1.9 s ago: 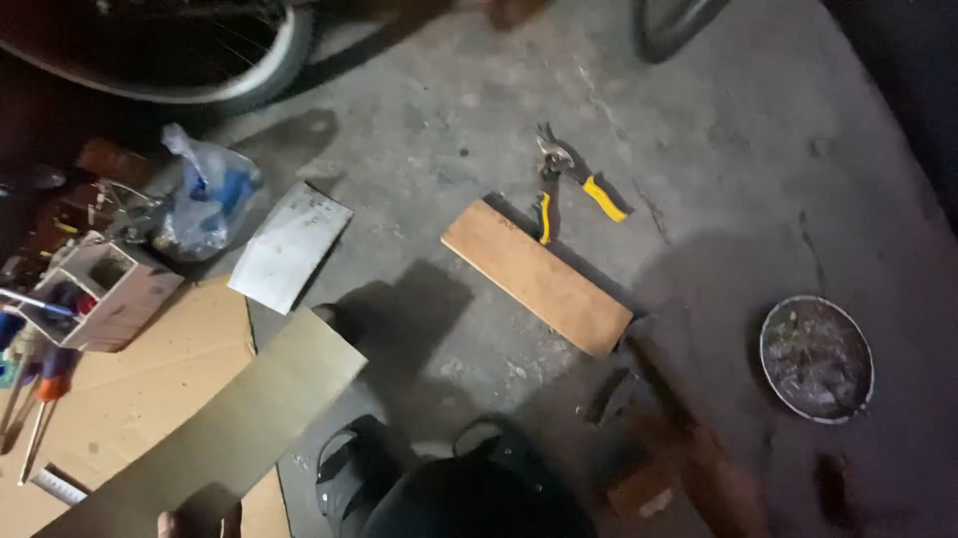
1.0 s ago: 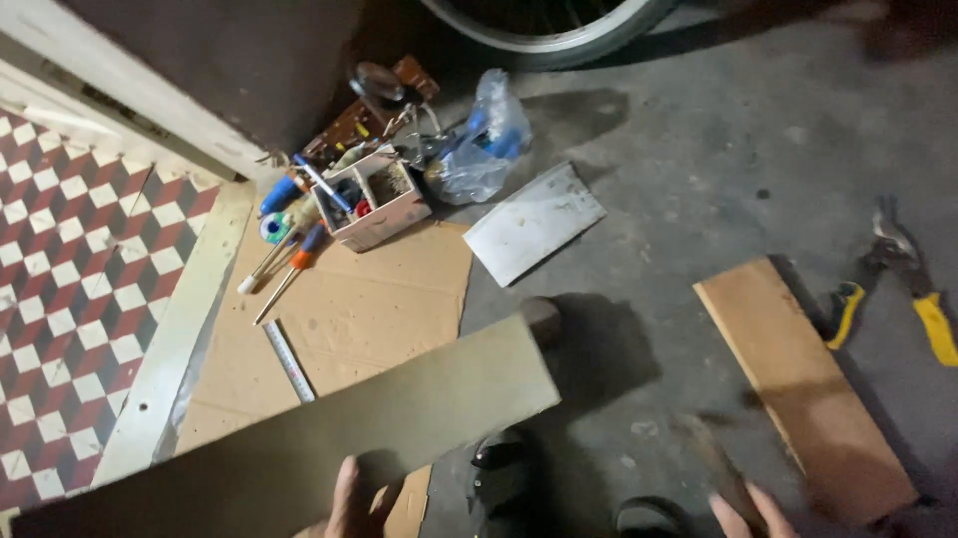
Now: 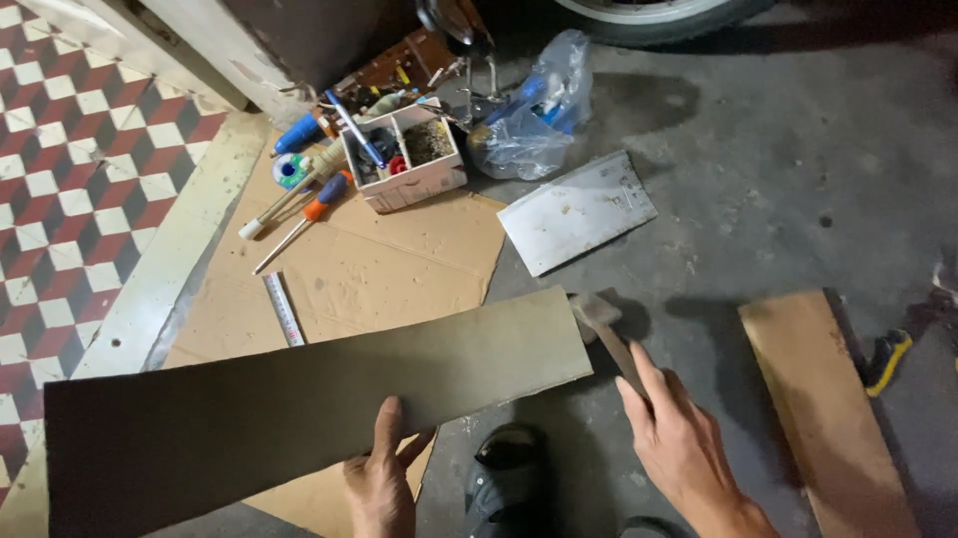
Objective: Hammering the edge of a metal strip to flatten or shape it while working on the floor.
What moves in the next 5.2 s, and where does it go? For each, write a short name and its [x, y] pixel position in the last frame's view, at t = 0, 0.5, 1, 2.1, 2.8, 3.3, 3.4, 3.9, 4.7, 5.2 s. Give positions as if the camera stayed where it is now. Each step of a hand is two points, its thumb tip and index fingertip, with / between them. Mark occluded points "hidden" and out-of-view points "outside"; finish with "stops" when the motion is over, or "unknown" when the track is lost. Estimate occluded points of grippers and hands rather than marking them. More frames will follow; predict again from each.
long grey metal strip: [347, 400] [350, 395] [393, 380] [376, 394] [400, 382] [407, 389] [409, 390] [416, 397] [423, 393] [446, 375]
wooden-handled hammer: [618, 350] [621, 347] [671, 359] [635, 340] [614, 345] [614, 361] [614, 364] [614, 380] [643, 347] [620, 346]
left hand: [389, 407]/[396, 403] [390, 403]/[403, 401] [416, 397]/[437, 406] [409, 413]/[415, 407] [433, 397]/[459, 412] unknown
right hand: [626, 396]/[635, 348] [631, 398]/[643, 351] [666, 412]/[688, 369] [643, 397]/[656, 351] [630, 397]/[640, 353] unknown

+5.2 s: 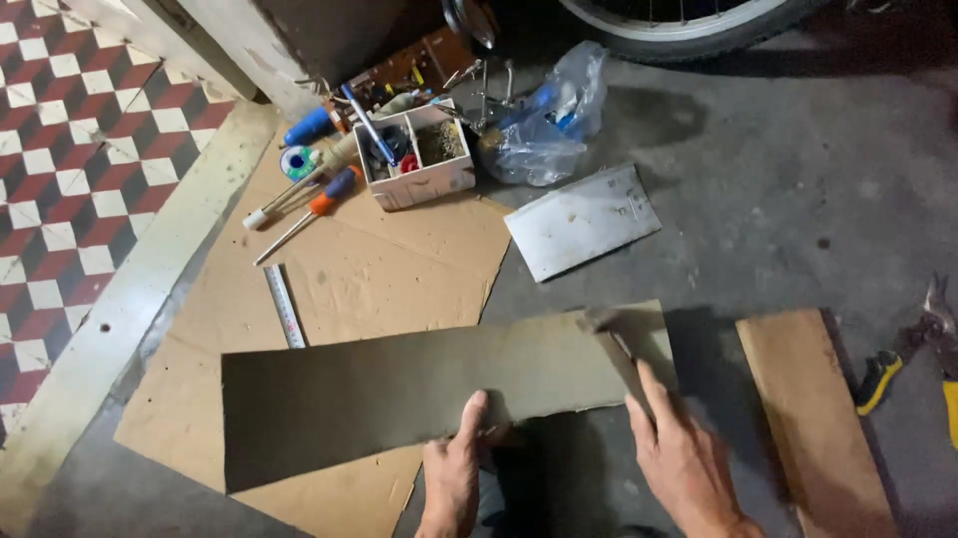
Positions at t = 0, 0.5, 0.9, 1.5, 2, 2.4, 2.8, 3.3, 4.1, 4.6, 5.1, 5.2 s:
long grey metal strip: [449, 383] [464, 382] [472, 383] [479, 373] [474, 363] [451, 386] [448, 407] [452, 405] [425, 392] [421, 411] [420, 375] [419, 377]
wooden-handled hammer: [623, 360] [612, 365] [615, 361] [620, 381] [622, 403] [725, 389] [711, 394] [689, 446] [692, 417] [714, 438] [644, 379] [646, 370]
left hand: [474, 403]/[489, 408] [486, 399]/[494, 401] [492, 401]/[499, 404] [497, 392]/[505, 401] [494, 383]/[511, 398] [444, 411]/[461, 408] [430, 434]/[449, 426] [433, 432]/[449, 422] [439, 416]/[459, 423] [445, 436]/[463, 445] [458, 395]/[472, 398] [457, 399]/[463, 396]
right hand: [635, 412]/[644, 368] [628, 416]/[635, 375] [631, 414]/[641, 367] [637, 437]/[647, 395] [641, 460]/[647, 418] [715, 451]/[740, 418] [705, 454]/[727, 429] [683, 467]/[701, 453] [683, 462]/[693, 455] [704, 487]/[713, 479] [653, 440]/[663, 391] [650, 430]/[669, 383]

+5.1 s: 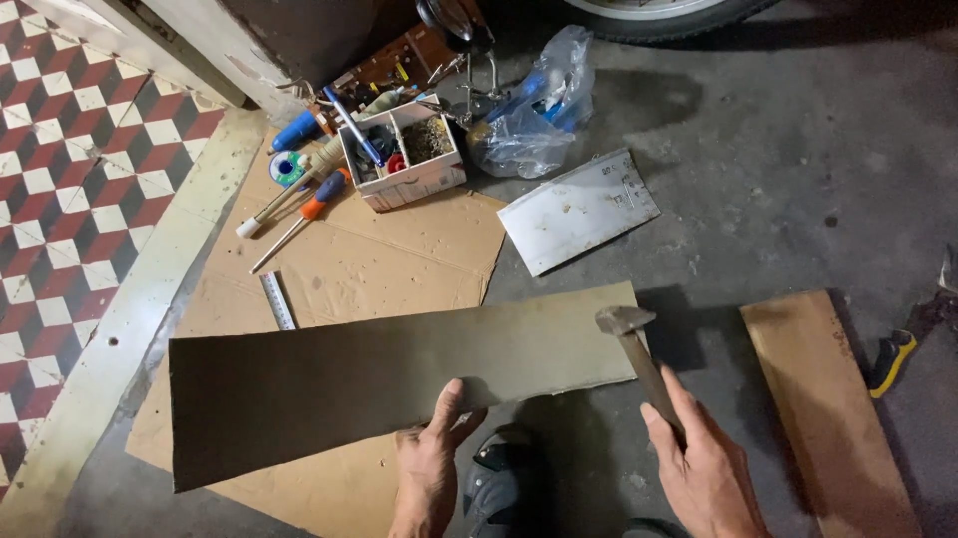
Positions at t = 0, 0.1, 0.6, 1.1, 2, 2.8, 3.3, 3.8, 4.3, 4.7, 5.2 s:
long grey metal strip: [413, 369] [413, 371] [413, 374] [418, 371] [382, 408] [464, 392] [494, 405] [496, 408] [478, 395] [438, 390] [393, 426]
wooden-handled hammer: [642, 365] [643, 356] [611, 353] [622, 377] [654, 360] [720, 433] [720, 444] [720, 455] [720, 466] [709, 411] [645, 356]
left hand: [451, 388]/[467, 390] [450, 392]/[458, 387] [451, 392]/[465, 394] [454, 387]/[471, 392] [421, 425]/[425, 418] [436, 421]/[450, 407] [454, 423]/[468, 415] [451, 428]/[468, 428] [457, 417]/[474, 418] [454, 411]/[476, 417] [440, 442]/[440, 436]
right hand: [652, 425]/[663, 376] [648, 416]/[666, 369] [626, 405]/[632, 359] [637, 429]/[645, 384] [656, 419]/[677, 379] [714, 470]/[729, 449] unknown

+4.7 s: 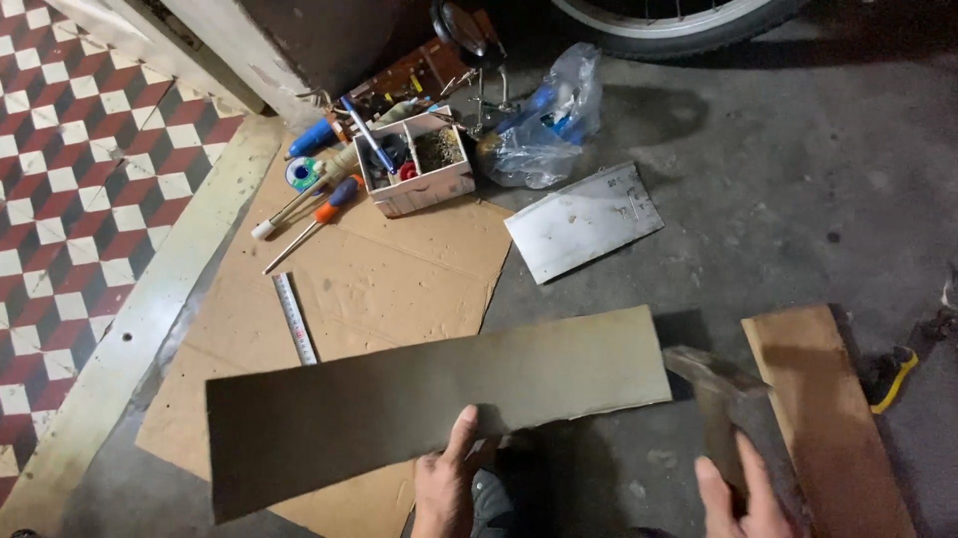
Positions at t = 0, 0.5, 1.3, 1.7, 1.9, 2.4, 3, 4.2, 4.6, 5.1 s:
long grey metal strip: [449, 395] [403, 430] [389, 439] [393, 434] [394, 432] [410, 428] [409, 426] [468, 398] [476, 394] [500, 386]
wooden-handled hammer: [717, 424] [655, 367] [660, 379] [648, 365] [636, 363] [635, 362] [625, 360] [620, 374] [615, 368] [631, 371]
left hand: [464, 416]/[485, 423] [449, 447]/[448, 441] [432, 462]/[440, 460] [426, 455]/[429, 449] [428, 452]/[430, 445] [446, 445]/[444, 438] [453, 445]/[455, 438] [491, 421]/[503, 426] [497, 415]/[515, 426] [311, 473]/[334, 440]
right hand: [703, 478]/[727, 442] [656, 422]/[669, 368] [663, 438]/[673, 386] [658, 426]/[664, 367] [649, 421]/[651, 366] [647, 424]/[653, 369] [645, 425]/[647, 366] [637, 429]/[637, 375] [634, 434]/[636, 369] [653, 417]/[648, 367]

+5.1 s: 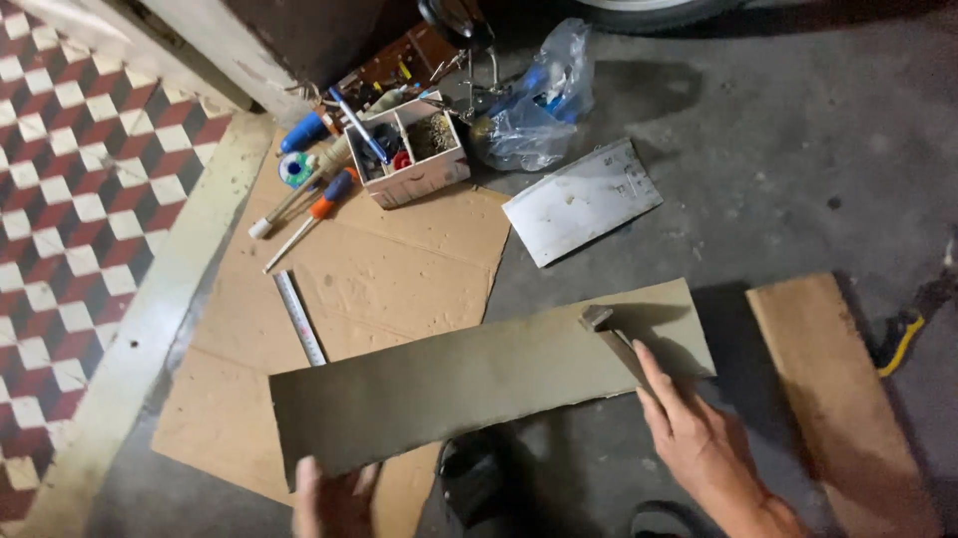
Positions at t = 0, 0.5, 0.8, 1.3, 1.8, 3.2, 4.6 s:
long grey metal strip: [497, 374] [513, 370] [530, 378] [572, 363] [597, 380] [592, 368] [627, 328]
wooden-handled hammer: [624, 353] [635, 347] [624, 349] [618, 360] [658, 377] [632, 344] [637, 352]
left hand: [311, 468]/[333, 435] [354, 438]/[358, 435] [379, 458]/[386, 461] [414, 451]/[424, 454] [447, 472]/[449, 464] [440, 455]/[446, 460] [466, 399]/[473, 431]
right hand: [648, 397]/[640, 347] [651, 405]/[646, 341] [640, 405]/[634, 346] [641, 423]/[631, 363] [673, 442]/[674, 385] [647, 408]/[648, 346] [652, 411]/[660, 359]

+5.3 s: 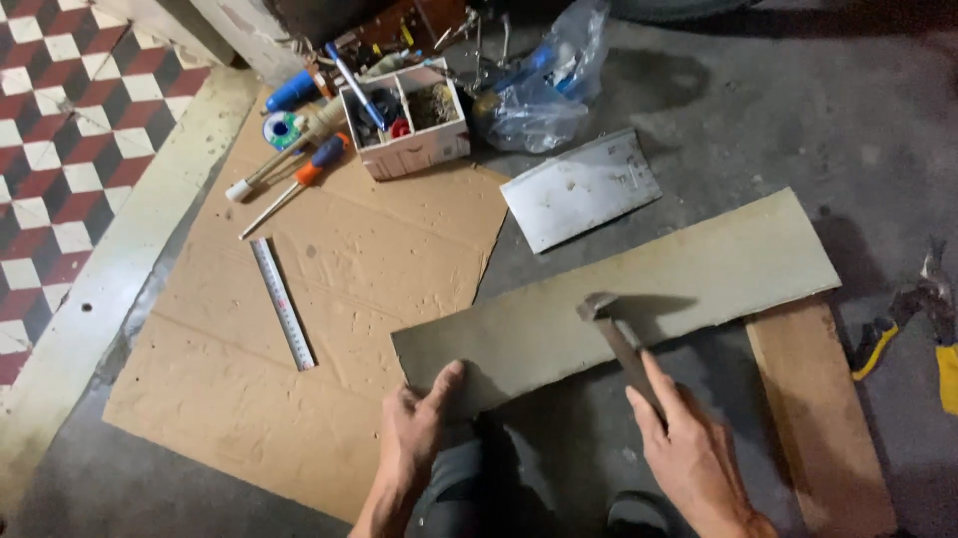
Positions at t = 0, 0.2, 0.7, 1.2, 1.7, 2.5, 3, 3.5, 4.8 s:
long grey metal strip: [621, 306] [617, 292] [613, 284] [601, 282] [562, 322] [637, 486] outside outside [516, 295]
wooden-handled hammer: [623, 350] [622, 345] [625, 361] [636, 368] [671, 442] hidden hidden hidden [684, 423]
left hand: [453, 372]/[455, 403] [450, 358]/[453, 395] [450, 355]/[457, 372] [445, 357]/[454, 375] [412, 414]/[431, 422] outside outside/[137, 502] outside [502, 266]/[440, 280]
right hand: [639, 404]/[646, 357] [637, 400]/[646, 357] [641, 417]/[653, 376] [651, 426]/[663, 388] [686, 482]/[696, 453] outside outside outside [719, 191]/[704, 249]

